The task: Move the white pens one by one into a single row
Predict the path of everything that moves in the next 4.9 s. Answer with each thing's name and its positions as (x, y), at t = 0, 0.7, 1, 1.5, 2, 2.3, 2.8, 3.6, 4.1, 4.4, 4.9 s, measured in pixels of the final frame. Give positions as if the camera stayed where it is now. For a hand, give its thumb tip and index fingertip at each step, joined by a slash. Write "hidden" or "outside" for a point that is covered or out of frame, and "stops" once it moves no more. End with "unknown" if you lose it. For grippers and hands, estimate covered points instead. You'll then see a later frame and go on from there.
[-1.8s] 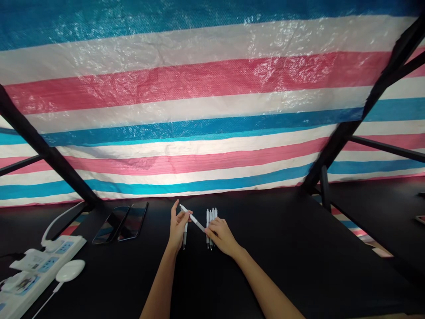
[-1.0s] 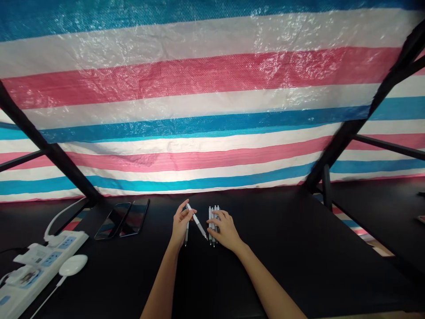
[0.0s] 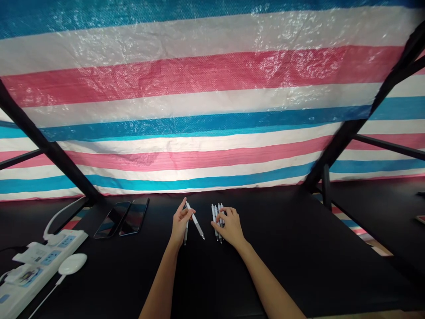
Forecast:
white pen with grey grip: (214, 222) (213, 221) (221, 210) (225, 208) (221, 208) (221, 208) (218, 203) (209, 216) (209, 212) stops
left hand: (192, 208)/(186, 197) (193, 209)/(190, 199) (191, 207)/(186, 198) (190, 208)/(188, 200) (192, 213)/(189, 201) (192, 215)/(192, 205) (192, 210)/(186, 200) (198, 213)/(199, 217) (192, 211)/(196, 214) stops
right hand: (213, 222)/(217, 223) (213, 222)/(216, 227) (222, 210)/(221, 217) (226, 208)/(225, 216) (221, 210)/(222, 218) (222, 210)/(222, 217) (226, 208)/(222, 209) (217, 213)/(212, 218) (225, 208)/(222, 218) (222, 211)/(220, 206) (223, 210)/(219, 210)

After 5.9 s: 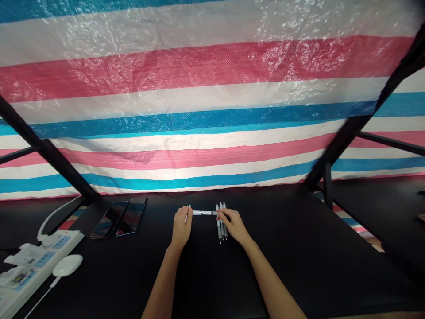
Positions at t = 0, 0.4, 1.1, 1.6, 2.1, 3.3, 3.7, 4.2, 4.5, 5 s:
left hand: (190, 210)/(193, 215) (188, 208)/(188, 219) (184, 209)/(182, 219) (184, 209)/(183, 220) stops
right hand: (219, 212)/(214, 213) (222, 211)/(219, 209) (228, 207)/(224, 206) (227, 207)/(223, 207) (222, 211)/(217, 210) (221, 213)/(219, 214) (221, 212)/(220, 215) (221, 212)/(221, 220) (220, 213)/(219, 213) (220, 214)/(219, 216)

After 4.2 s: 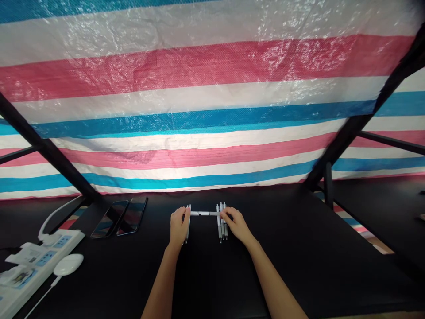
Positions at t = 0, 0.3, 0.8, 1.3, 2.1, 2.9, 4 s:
white pen with grey grip: (205, 214) (205, 213) (205, 214) (208, 212) (209, 211) (195, 219) (190, 220)
left hand: (188, 208)/(186, 220) (188, 208)/(186, 220) (189, 208)/(186, 220) (193, 209)/(196, 212) (193, 209)/(194, 209) (193, 207)/(184, 196) (189, 206)/(182, 197)
right hand: (221, 211)/(221, 220) (221, 213)/(219, 212) (221, 213)/(220, 216) (224, 207)/(227, 221) (224, 205)/(229, 222) (215, 213)/(215, 226) (241, 199)/(235, 207)

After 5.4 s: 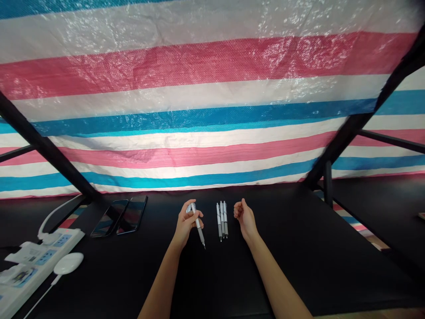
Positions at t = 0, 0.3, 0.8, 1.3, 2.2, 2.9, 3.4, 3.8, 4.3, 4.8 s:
white pen with grey grip: (198, 224) (197, 222) (197, 223) (192, 220) (191, 215) (192, 221) stops
white pen with grey grip: (226, 220) (226, 220) (226, 220) (226, 220) (226, 220) (226, 219) (229, 218) (217, 209) (212, 209) (213, 213)
left hand: (200, 210)/(196, 199) (198, 209)/(193, 195) (199, 209)/(195, 199) (195, 207)/(186, 197) (191, 213)/(193, 206) (190, 214)/(193, 208) (189, 212)/(192, 207) (200, 211)/(198, 199) (198, 209)/(200, 207) (203, 213)/(204, 212)
right hand: (241, 197)/(236, 207) (242, 197)/(236, 207) (241, 197)/(235, 207) (241, 197)/(236, 206) (241, 197)/(236, 207) (227, 216)/(224, 217) (230, 215)/(227, 212) (224, 209)/(216, 207) (225, 207)/(220, 204) (225, 205)/(232, 219)

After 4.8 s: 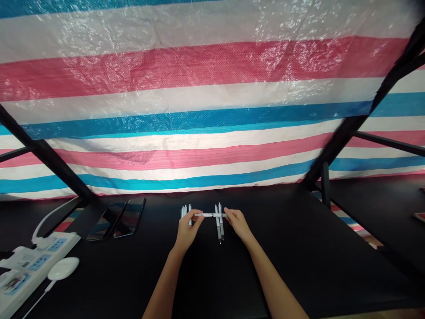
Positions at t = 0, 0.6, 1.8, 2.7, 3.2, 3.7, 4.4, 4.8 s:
left hand: (202, 215)/(203, 214) (200, 214)/(195, 225) (196, 211)/(197, 220) (197, 212)/(198, 216) (186, 207)/(189, 219) (186, 207)/(187, 221) (188, 207)/(191, 218) (188, 207)/(189, 221)
right hand: (224, 207)/(231, 221) (223, 209)/(230, 224) (227, 207)/(235, 219) (227, 206)/(236, 219) (219, 213)/(218, 213) (219, 214)/(219, 213) (216, 216)/(215, 222) (217, 217)/(215, 216)

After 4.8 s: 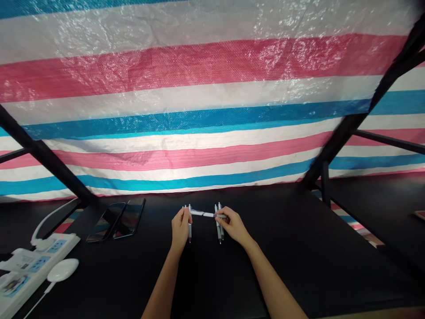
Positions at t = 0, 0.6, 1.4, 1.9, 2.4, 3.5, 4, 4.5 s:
white pen with grey grip: (207, 214) (202, 212) (198, 211) (199, 211) (200, 211) (208, 213) stops
left hand: (188, 207)/(189, 221) (181, 207)/(183, 220) (176, 207)/(178, 218) (178, 207)/(179, 218) (179, 206)/(180, 219) (195, 210)/(196, 219) (195, 212)/(197, 210) (193, 210)/(195, 208)
right hand: (217, 217)/(215, 216) (221, 212)/(218, 211) (224, 211)/(221, 210) (222, 212)/(219, 211) stops

